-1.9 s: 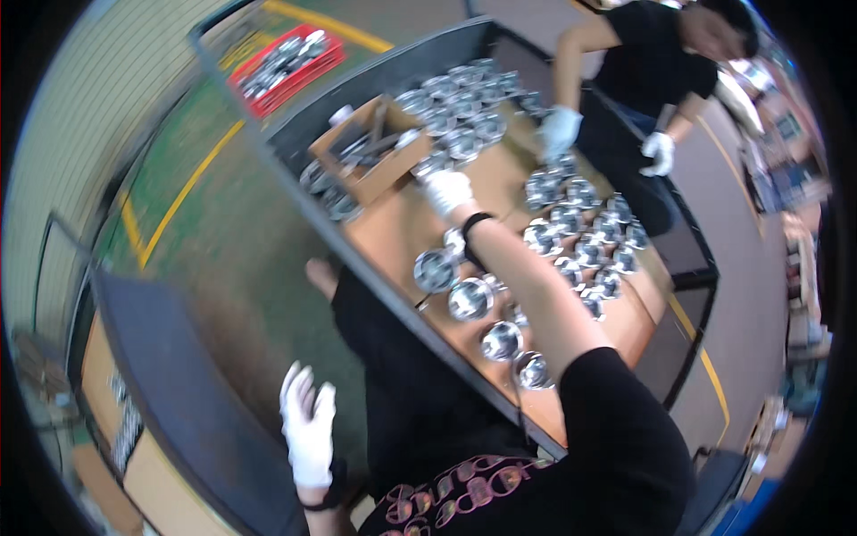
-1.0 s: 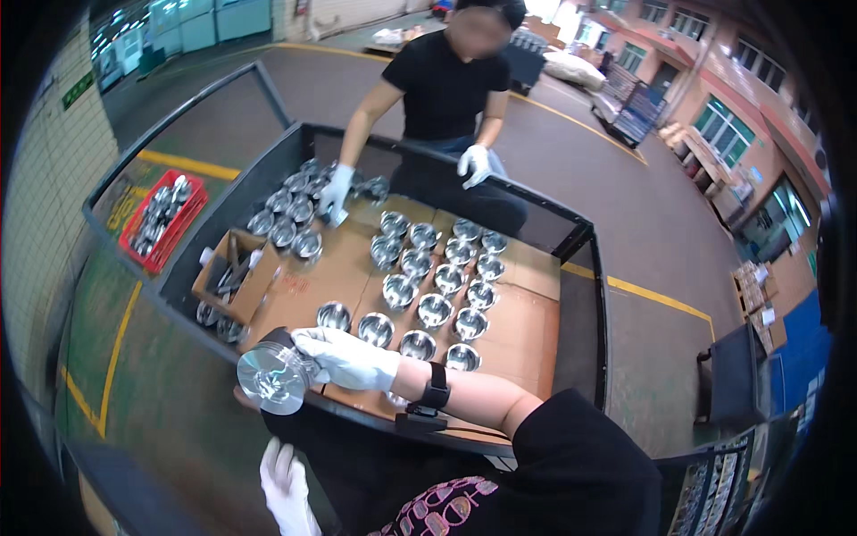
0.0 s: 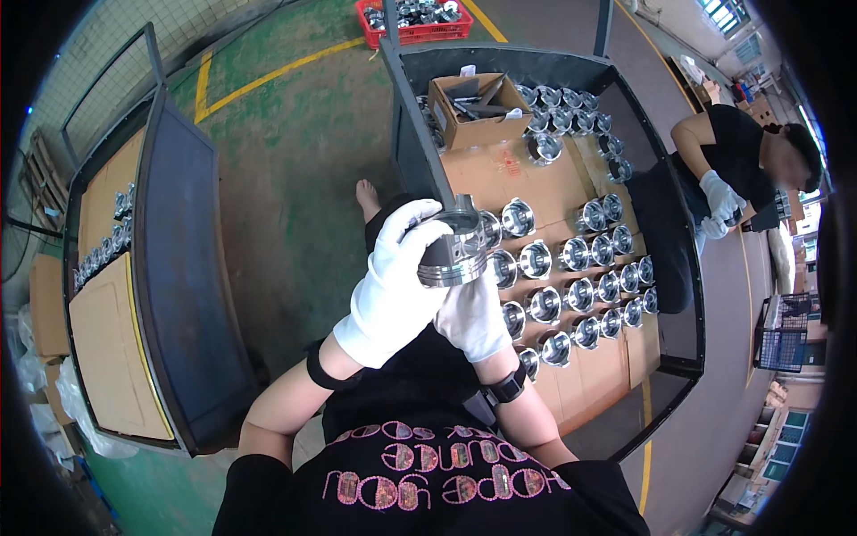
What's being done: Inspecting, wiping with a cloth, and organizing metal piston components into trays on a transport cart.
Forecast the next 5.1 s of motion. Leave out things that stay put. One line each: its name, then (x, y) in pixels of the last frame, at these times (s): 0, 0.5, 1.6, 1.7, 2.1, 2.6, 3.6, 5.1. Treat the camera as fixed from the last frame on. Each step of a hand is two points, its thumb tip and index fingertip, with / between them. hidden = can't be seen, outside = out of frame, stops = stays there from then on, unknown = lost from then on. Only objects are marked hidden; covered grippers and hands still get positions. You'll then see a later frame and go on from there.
shiny metal piston: (451, 247) (442, 244) (445, 245) (451, 243) (475, 235) (474, 234) (491, 277) (484, 279)
left hand: (449, 276)/(445, 231) (438, 270)/(421, 223) (434, 275)/(404, 218) (431, 279)/(401, 220) (415, 287)/(390, 233) (422, 258)/(427, 226) (483, 309)/(465, 236) (487, 316)/(488, 244)
right hand: (482, 249)/(448, 242) (488, 251)/(466, 226) (492, 246)/(439, 235) (468, 259)/(469, 227) (446, 264)/(530, 213) (476, 266)/(503, 214) (521, 237)/(477, 219) (530, 254)/(493, 242)

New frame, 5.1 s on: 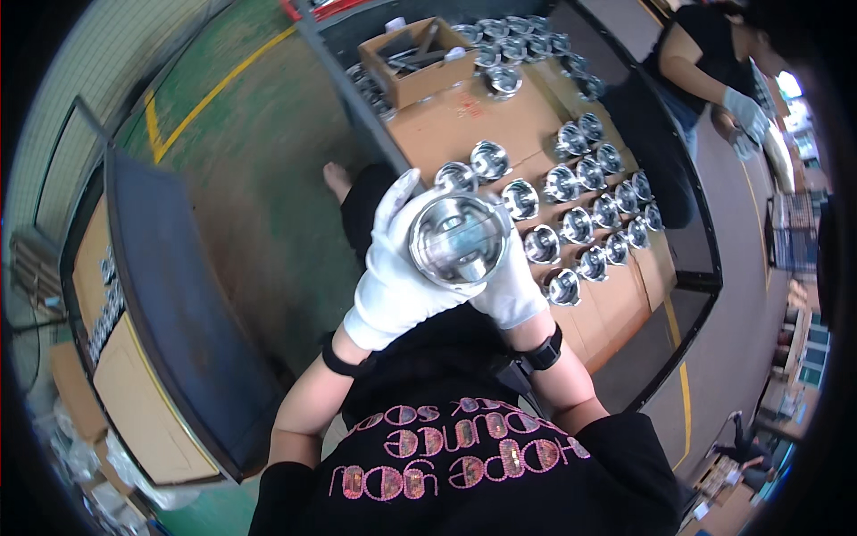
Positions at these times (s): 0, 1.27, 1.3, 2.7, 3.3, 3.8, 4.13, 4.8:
shiny metal piston: (458, 240) (522, 145) stops
pair of shiny metal pistons: (473, 170) (489, 168) (485, 170) (407, 154) (324, 307) (292, 381) (280, 411) (287, 427)
pair of shiny metal pistons: (512, 204) (512, 204) (512, 204) (491, 207) (486, 201) (491, 205) (492, 204) (504, 193)
left hand: (470, 279)/(445, 204) (451, 182)/(452, 170) (459, 181)/(458, 170) (384, 162)/(392, 131) (279, 307)/(272, 290) (285, 306)/(274, 289) (275, 368)/(262, 355) (289, 416)/(281, 415)
right hand: (500, 201)/(453, 199) (524, 163)/(526, 170) (529, 167)/(532, 173) (461, 206)/(471, 207) (451, 190)/(468, 192) (460, 193)/(470, 197) (468, 198)/(475, 199) (489, 190)/(498, 191)

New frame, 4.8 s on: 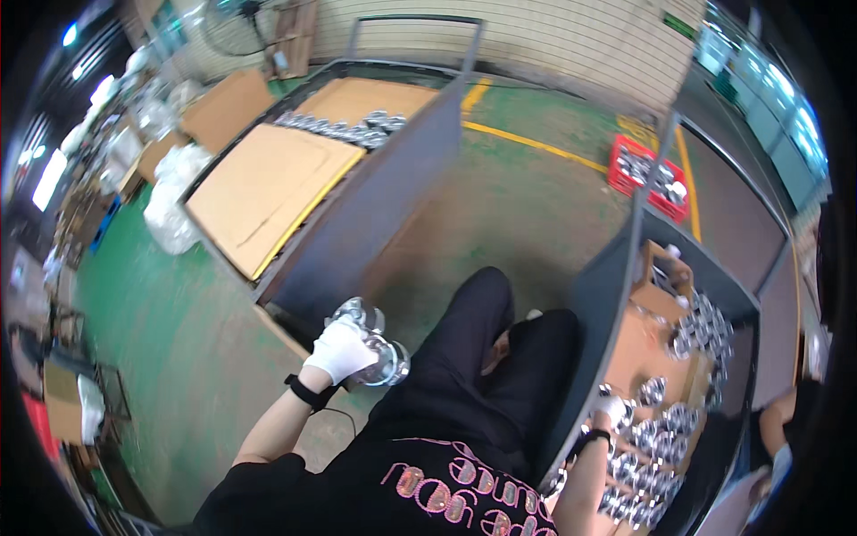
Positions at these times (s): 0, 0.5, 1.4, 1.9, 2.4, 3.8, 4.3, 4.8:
pair of shiny metal pistons: (370, 343) (339, 365) (370, 243) (335, 126) (341, 117) (359, 127) stops
pair of shiny metal pistons: (609, 409) (595, 353) (521, 182) (523, 93) (447, 52) (330, 127) (325, 118) (325, 118)
left hand: (377, 341)/(368, 334) (346, 367)/(343, 367) (379, 259)/(373, 263) (338, 139)/(339, 144) (345, 120)/(341, 125) (327, 147)/(321, 156) (332, 120)/(324, 130) (365, 123)/(358, 133)
right hand: (600, 400)/(602, 406) (547, 353)/(552, 354) (528, 188)/(522, 184) (539, 112)/(524, 106) (463, 62)/(453, 62) (329, 131)/(328, 130) (391, 97)/(385, 97) (477, 120)/(466, 113)

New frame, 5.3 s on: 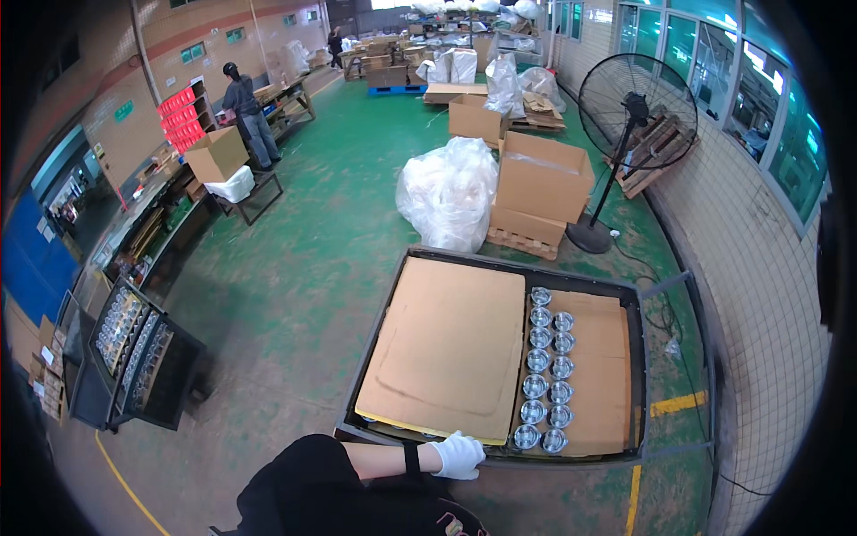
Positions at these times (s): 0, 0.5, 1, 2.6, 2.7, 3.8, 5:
shiny metal piston: hidden hidden hidden outside outside outside (508, 530)
left hand: (474, 474)/(470, 461) (458, 455)/(455, 443) (504, 499)/(520, 494) outside outside outside outside/(483, 535)
right hand: outside (489, 532)/(494, 529) outside outside outside outside outside

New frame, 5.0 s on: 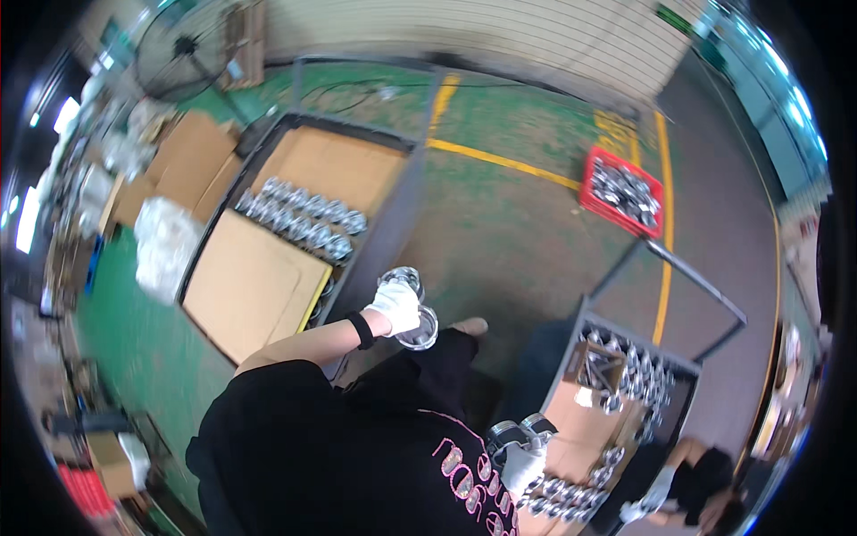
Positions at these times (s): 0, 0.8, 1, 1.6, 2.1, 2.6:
shiny metal piston: (418, 328) (294, 256) (298, 252) (331, 196) (336, 202) hidden
pair of shiny metal pistons: (521, 437) (404, 199) (380, 203) (373, 215) (367, 216) hidden
shiny metal piston: (400, 285) (269, 246) (274, 245) (309, 188) (315, 192) hidden
left hand: (413, 316)/(402, 312) (284, 252)/(282, 254) (286, 248)/(286, 249) (323, 191)/(318, 192) (334, 198)/(331, 198) (406, 238)/(406, 231)
right hand: (511, 445)/(520, 434) (390, 195)/(388, 189) (364, 196)/(370, 192) (363, 206)/(362, 201) (445, 253)/(444, 249) (465, 387)/(465, 382)

